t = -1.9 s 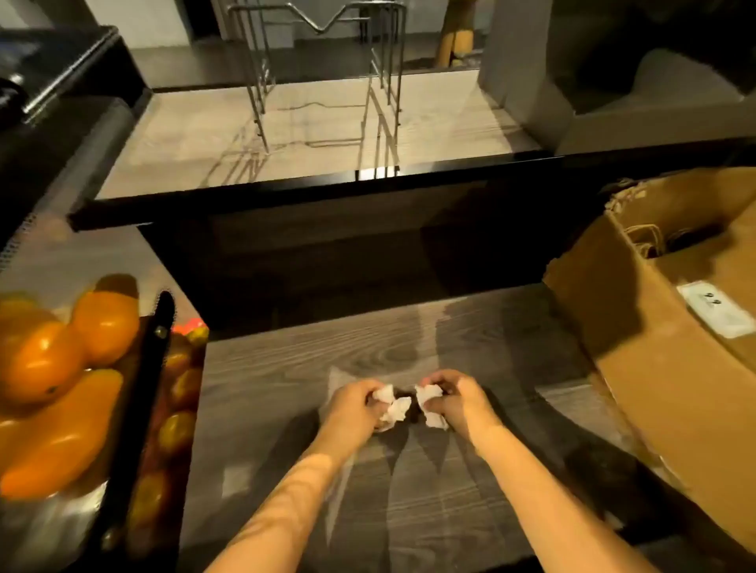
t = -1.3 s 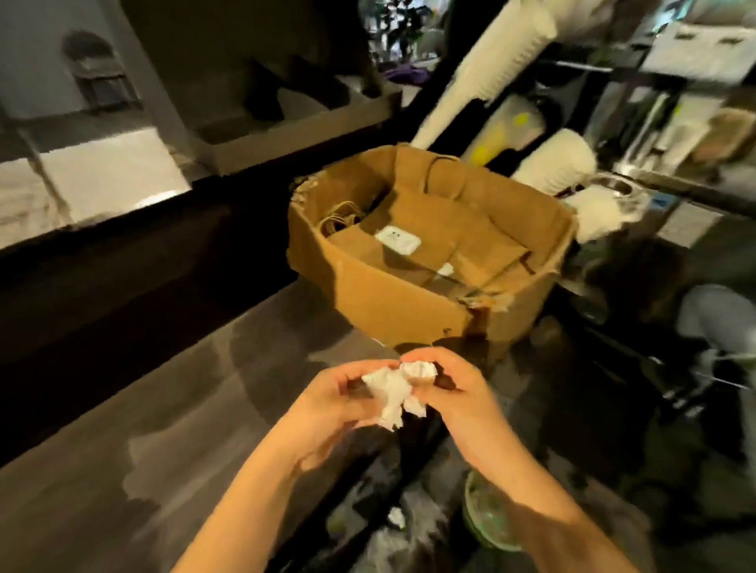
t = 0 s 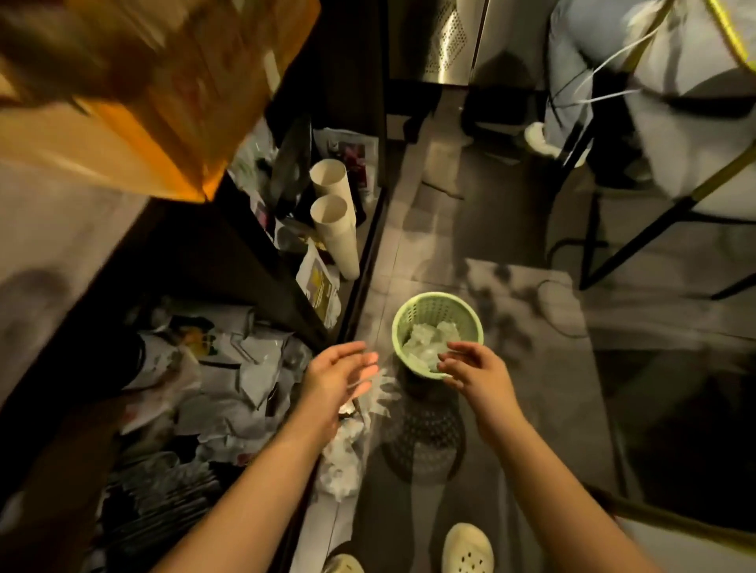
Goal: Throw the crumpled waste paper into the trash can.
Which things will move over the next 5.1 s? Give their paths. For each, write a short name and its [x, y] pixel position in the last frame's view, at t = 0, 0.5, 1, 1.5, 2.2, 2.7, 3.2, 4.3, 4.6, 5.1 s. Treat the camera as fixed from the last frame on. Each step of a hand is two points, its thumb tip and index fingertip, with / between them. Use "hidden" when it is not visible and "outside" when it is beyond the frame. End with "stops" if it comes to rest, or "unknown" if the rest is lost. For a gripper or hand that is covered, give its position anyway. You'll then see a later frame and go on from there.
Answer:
clear plastic glove: [377, 393] [377, 393] [370, 399] [348, 386] [322, 408] [305, 432] [318, 421] [304, 446] [310, 446] [331, 424]
small white paper scrap: [347, 408] [347, 408] [347, 408] [347, 408] [347, 408] [338, 408] [336, 375] [315, 424] [329, 415] [333, 412]
crumpled clear plastic: [341, 461] [341, 461] [341, 461] [341, 461] [341, 461] [341, 461] [341, 461] [319, 485] [323, 466] [329, 448]
left hand: [363, 358]/[367, 346] [344, 366]/[351, 365] [339, 387]/[347, 383] [361, 405]/[334, 359] [316, 393]/[320, 396] [295, 399]/[297, 405] [317, 387]/[319, 399] [306, 420]/[314, 421] [324, 416]/[330, 415] [335, 396]/[339, 389]
right hand: [444, 364]/[445, 347] [377, 374]/[369, 370] [364, 411]/[360, 401] [348, 383]/[338, 375] [329, 405]/[320, 407] [344, 414]/[338, 413] [346, 385]/[343, 378] [349, 447]/[353, 442] [350, 418]/[354, 421] [342, 405]/[332, 398]

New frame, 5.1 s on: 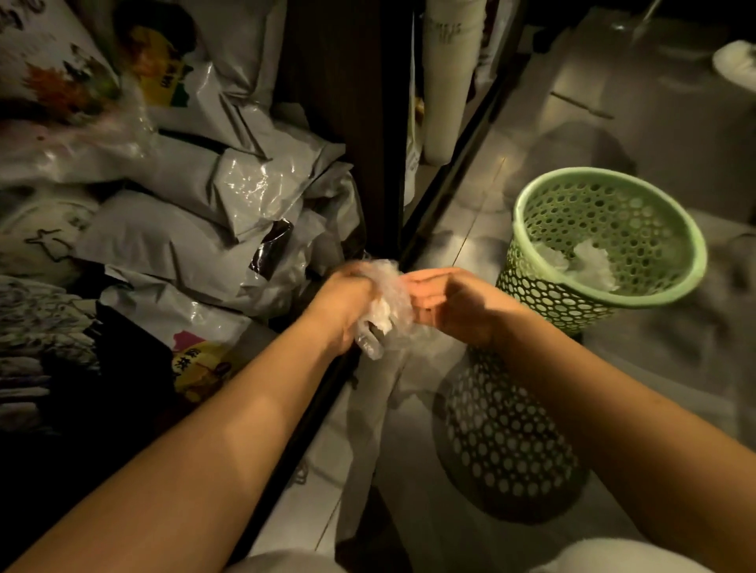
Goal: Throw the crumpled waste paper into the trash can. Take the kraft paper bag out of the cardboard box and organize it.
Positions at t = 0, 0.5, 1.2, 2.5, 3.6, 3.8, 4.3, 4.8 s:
clear plastic glove: [371, 334] [424, 298] [505, 249] [567, 240] hidden hidden hidden hidden
crumpled clear plastic: [392, 295] [427, 255] [514, 242] [569, 234] hidden hidden hidden hidden
left hand: [393, 280]/[400, 273] [412, 243]/[411, 234] [521, 268]/[525, 235] [500, 240]/[517, 220] unknown
right hand: [406, 293]/[385, 286] [433, 259]/[420, 240] [510, 272]/[499, 255] [587, 187]/[582, 220] unknown

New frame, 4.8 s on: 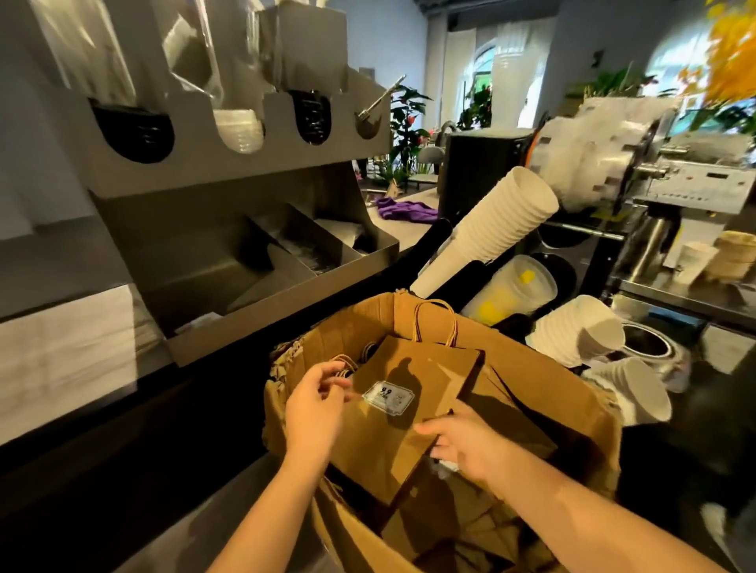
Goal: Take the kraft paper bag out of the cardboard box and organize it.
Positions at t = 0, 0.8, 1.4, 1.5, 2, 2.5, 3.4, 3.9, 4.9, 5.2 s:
kraft paper bag: [396, 408] [358, 356] [353, 355] [350, 353] [320, 341] [299, 342] [276, 316] hidden hidden hidden
kraft paper bag: [502, 425] [502, 425] [470, 454] [459, 451] [474, 447] [488, 405] [410, 359] [377, 352] [334, 349] [325, 352]
kraft paper bag: hidden hidden hidden hidden hidden [484, 481] [484, 481] [484, 481] [478, 441] [466, 375]
left hand: [334, 379]/[342, 358] [322, 373]/[319, 349] [321, 374]/[315, 349] [319, 376]/[314, 353] [296, 375]/[285, 352] [281, 386]/[267, 365] [298, 373]/[293, 348] [326, 375]/[315, 348] [298, 377]/[276, 351] [289, 382]/[264, 358]
right hand: [412, 436]/[421, 406] [479, 363]/[480, 342] [450, 395]/[439, 354] [435, 414]/[418, 358] [446, 374]/[433, 362] [505, 341]/[495, 321] [442, 349]/[436, 338] [420, 362]/[423, 345] [475, 374]/[463, 370] [488, 360]/[488, 353]

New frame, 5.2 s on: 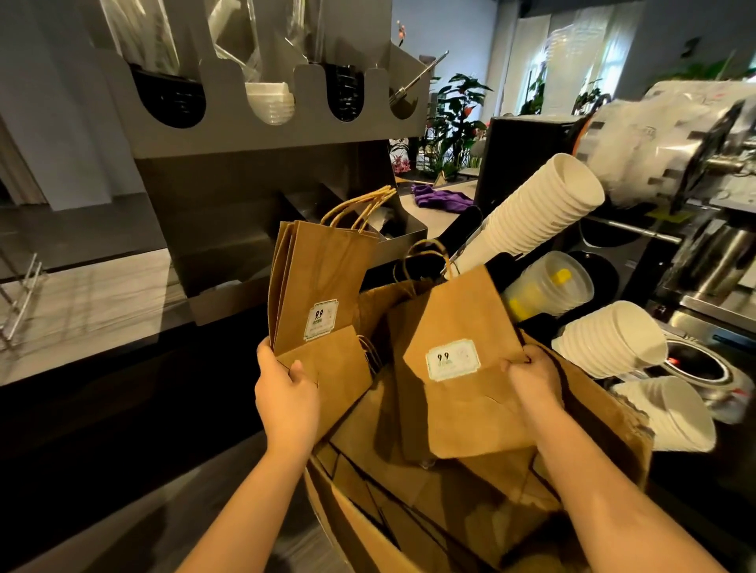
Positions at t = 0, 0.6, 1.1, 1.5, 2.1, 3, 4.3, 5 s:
kraft paper bag: [321, 325] [323, 305] hidden hidden hidden hidden hidden hidden
kraft paper bag: [458, 364] [401, 365] [376, 353] [339, 344] [333, 344] [320, 347] hidden hidden
kraft paper bag: [455, 490] [455, 490] [455, 490] [455, 490] [428, 458] [439, 352] [355, 355] [353, 354]
kraft paper bag: hidden hidden hidden hidden hidden hidden [441, 453] [467, 381]
left hand: [296, 355]/[275, 329] [336, 353]/[334, 331] [354, 368]/[335, 329] [335, 364]/[320, 326] [334, 363]/[319, 324] [334, 362]/[317, 329] [337, 364]/[316, 326] [334, 362]/[312, 326]
right hand: [507, 361]/[508, 355] [447, 373]/[450, 358] [433, 369]/[445, 356] [458, 429]/[471, 396] [455, 440]/[473, 416] [495, 363]/[507, 348] [458, 434]/[467, 404] [518, 358]/[516, 332]

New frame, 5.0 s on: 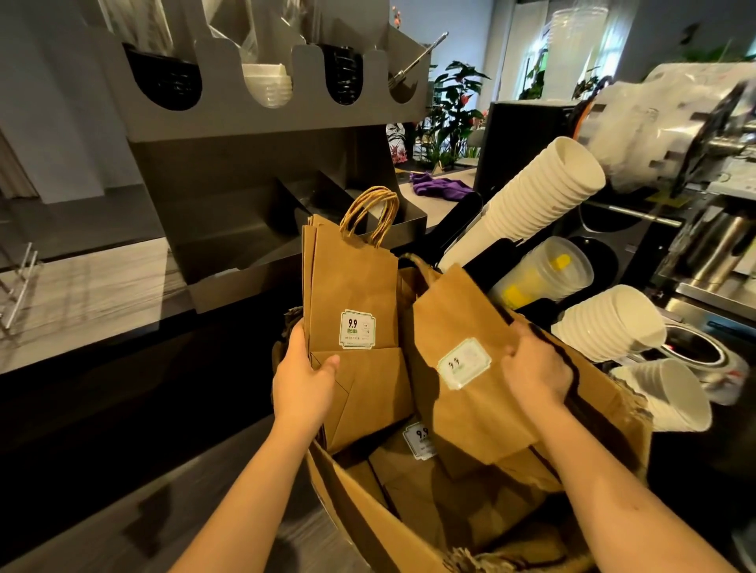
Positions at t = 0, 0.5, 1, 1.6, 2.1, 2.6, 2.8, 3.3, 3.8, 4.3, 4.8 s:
kraft paper bag: [468, 366] [442, 344] [392, 343] [371, 338] [370, 339] [365, 340] [360, 338] [340, 335] hidden hidden hidden
kraft paper bag: [443, 467] [443, 467] [443, 467] [443, 467] [455, 444] [491, 359] [486, 347] [445, 349] [395, 349] [384, 342] [379, 343]
left hand: [335, 348]/[313, 312] [343, 347]/[324, 314] [340, 328]/[336, 315] [343, 348]/[322, 310] [346, 348]/[319, 311] [336, 348]/[313, 312] [330, 348]/[311, 313] [344, 348]/[320, 313] [336, 331]/[339, 316] [350, 357]/[324, 311] [346, 357]/[319, 309]
right hand: [518, 343]/[516, 318] [495, 350]/[499, 330] [439, 347]/[447, 324] [463, 410]/[472, 411] [469, 426]/[492, 384] [537, 340]/[531, 317] [539, 331]/[539, 311] [488, 347]/[491, 332] [436, 346]/[444, 328] [453, 348]/[461, 334] [467, 441]/[491, 388]

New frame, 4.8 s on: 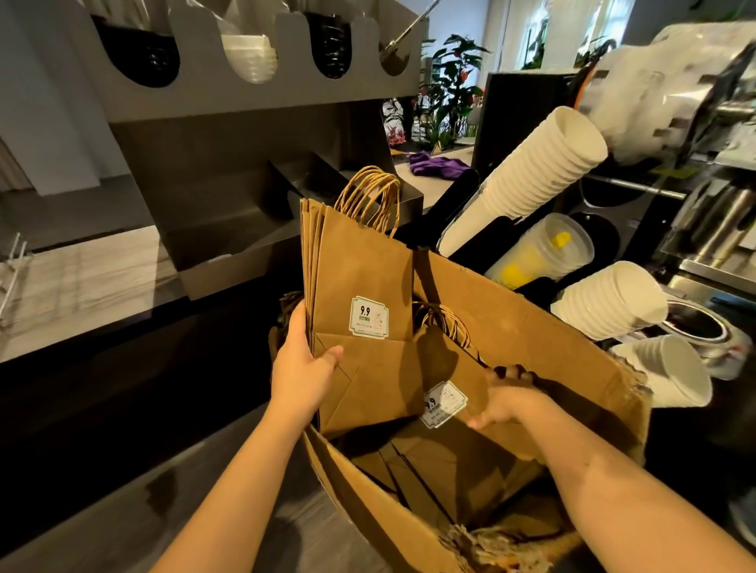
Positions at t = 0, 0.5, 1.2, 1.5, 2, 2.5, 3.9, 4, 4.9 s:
kraft paper bag: [369, 324] [369, 324] [359, 325] [332, 318] hidden hidden hidden hidden hidden
kraft paper bag: [455, 413] [452, 410] [471, 308] [424, 321] [394, 323] [349, 267] outside outside outside
left hand: [342, 340]/[313, 293] [340, 341]/[312, 294] [332, 335]/[300, 296] [346, 337]/[317, 296] [366, 341]/[332, 296] [313, 310]/[265, 258] outside outside [69, 469]/[48, 428]
right hand: [466, 421]/[491, 368] [479, 377]/[489, 361] [534, 328]/[541, 307] [468, 338]/[475, 325] [434, 340]/[437, 332] [417, 287]/[431, 251] outside outside [133, 462]/[178, 402]

